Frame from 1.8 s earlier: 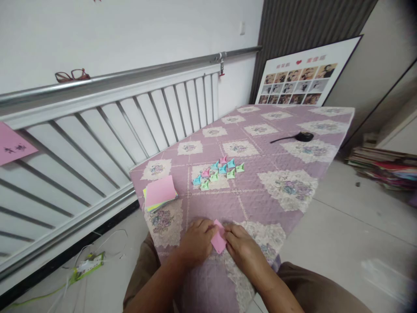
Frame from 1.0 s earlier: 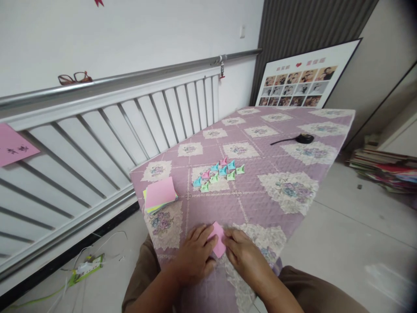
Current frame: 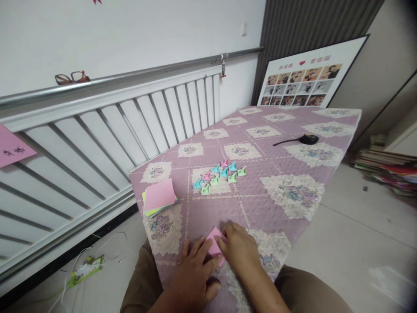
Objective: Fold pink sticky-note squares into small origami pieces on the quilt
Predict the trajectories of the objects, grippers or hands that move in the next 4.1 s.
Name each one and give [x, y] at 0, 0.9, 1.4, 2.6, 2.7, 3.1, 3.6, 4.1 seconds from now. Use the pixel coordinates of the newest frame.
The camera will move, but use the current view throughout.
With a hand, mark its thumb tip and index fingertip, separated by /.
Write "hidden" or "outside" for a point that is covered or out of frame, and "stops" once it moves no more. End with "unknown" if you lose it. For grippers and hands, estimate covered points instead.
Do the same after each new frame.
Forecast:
folded pink paper square: [216, 241] [225, 231] [232, 211] [238, 193] [238, 192] [240, 193] [243, 191] [243, 190]
left hand: [218, 288]/[222, 258] [221, 220]/[220, 216] [234, 199]/[232, 204] [236, 187]/[238, 188] [236, 187]/[238, 188] [237, 187]/[238, 183] [235, 187]/[235, 185] [234, 183]/[234, 189]
right hand: [221, 236]/[225, 238] [228, 219]/[234, 227] [236, 200]/[241, 209] [241, 183]/[241, 187] [241, 183]/[241, 187] [244, 182]/[245, 187] [251, 180]/[250, 186] [252, 180]/[251, 186]

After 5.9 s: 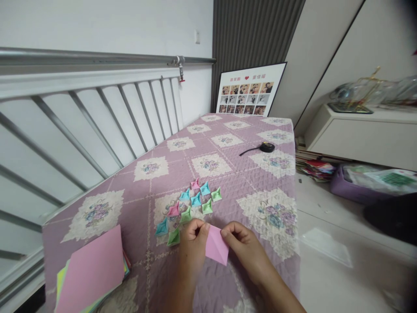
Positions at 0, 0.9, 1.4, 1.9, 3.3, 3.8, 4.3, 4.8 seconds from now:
folded pink paper square: [217, 244] [230, 231] [226, 234] [217, 221] [222, 234] [224, 242] [227, 245] [226, 246]
left hand: [206, 223]/[206, 234] [216, 235]/[214, 239] [219, 240]/[221, 241] [216, 229]/[216, 229] [220, 238]/[221, 232] [218, 235]/[216, 235] [215, 240]/[217, 240] [213, 240]/[216, 234]
right hand: [221, 228]/[226, 240] [232, 222]/[235, 224] [225, 228]/[225, 228] [220, 227]/[219, 229] [225, 228]/[226, 235] [224, 231]/[224, 237] [235, 238]/[228, 227] [234, 242]/[230, 235]

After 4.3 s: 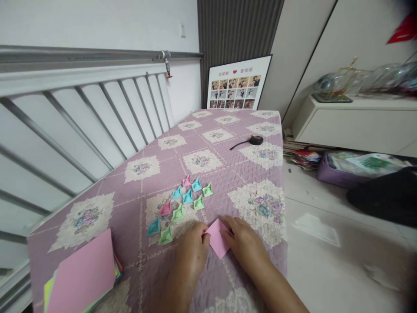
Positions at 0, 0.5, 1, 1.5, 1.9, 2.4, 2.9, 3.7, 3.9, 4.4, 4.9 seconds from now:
left hand: [206, 234]/[209, 234] [205, 234]/[208, 229] [210, 239]/[208, 230] [208, 237]/[208, 230] [205, 233]/[208, 233] [205, 234]/[213, 231] [204, 233]/[212, 233] [203, 239]/[214, 241] [203, 240]/[214, 243] stops
right hand: [226, 230]/[219, 220] [224, 234]/[221, 227] [224, 236]/[220, 221] [224, 236]/[220, 220] [225, 236]/[220, 224] [224, 235]/[225, 238] [227, 238]/[228, 242] [231, 243]/[227, 249] [232, 243]/[227, 249] [232, 244]/[229, 252] [232, 247]/[228, 251]

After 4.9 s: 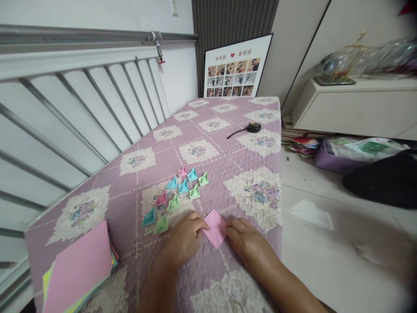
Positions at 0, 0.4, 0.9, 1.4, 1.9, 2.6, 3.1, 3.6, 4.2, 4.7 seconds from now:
left hand: [197, 230]/[210, 230] [207, 229]/[208, 233] [211, 230]/[209, 232] [205, 227]/[205, 227] [196, 229]/[204, 227] [195, 227]/[200, 231] [194, 228]/[200, 230] [203, 226]/[204, 226] [197, 224]/[201, 227] [206, 225]/[203, 224]
right hand: [228, 233]/[223, 237] [228, 234]/[224, 238] [218, 224]/[225, 228] stops

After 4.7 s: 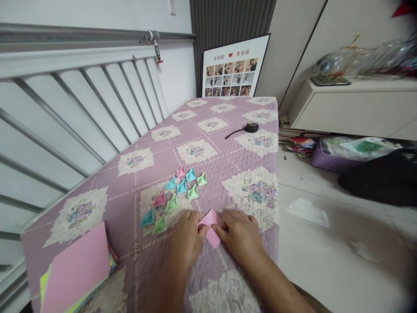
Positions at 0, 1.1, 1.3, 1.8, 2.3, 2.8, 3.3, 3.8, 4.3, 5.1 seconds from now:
left hand: [204, 225]/[202, 224] [213, 236]/[217, 238] [212, 237]/[217, 238] [211, 235]/[214, 237] [210, 236]/[212, 233] [209, 231]/[214, 227] [208, 231]/[215, 232] [216, 236]/[215, 233] [215, 239]/[216, 232] [206, 237]/[215, 230]
right hand: [216, 225]/[224, 229] [228, 223]/[231, 225] [221, 222]/[222, 220] [223, 221]/[222, 223] [222, 224]/[217, 214] [222, 224]/[223, 228] [223, 230]/[224, 236] [223, 232]/[219, 233] [224, 233]/[219, 232] [223, 239]/[222, 232]

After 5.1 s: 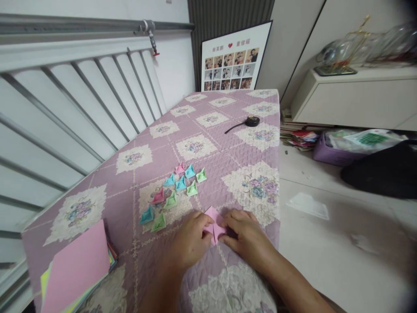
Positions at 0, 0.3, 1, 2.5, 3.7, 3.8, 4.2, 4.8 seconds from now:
folded pink paper square: [214, 225] [214, 225] [213, 224] [214, 223] [212, 223] [213, 223] [207, 220] [211, 226]
left hand: [206, 234]/[215, 226] [205, 235]/[215, 229] [205, 234]/[215, 230] [211, 238]/[217, 231] [211, 238]/[215, 233] [212, 239]/[216, 233] [207, 257]/[215, 235] [208, 271]/[214, 240]
right hand: [223, 235]/[221, 228] [223, 236]/[222, 229] [219, 230]/[220, 238] [221, 219]/[226, 226] [219, 225]/[216, 229] [221, 224]/[217, 229] [216, 224]/[218, 227] [217, 225]/[219, 212]

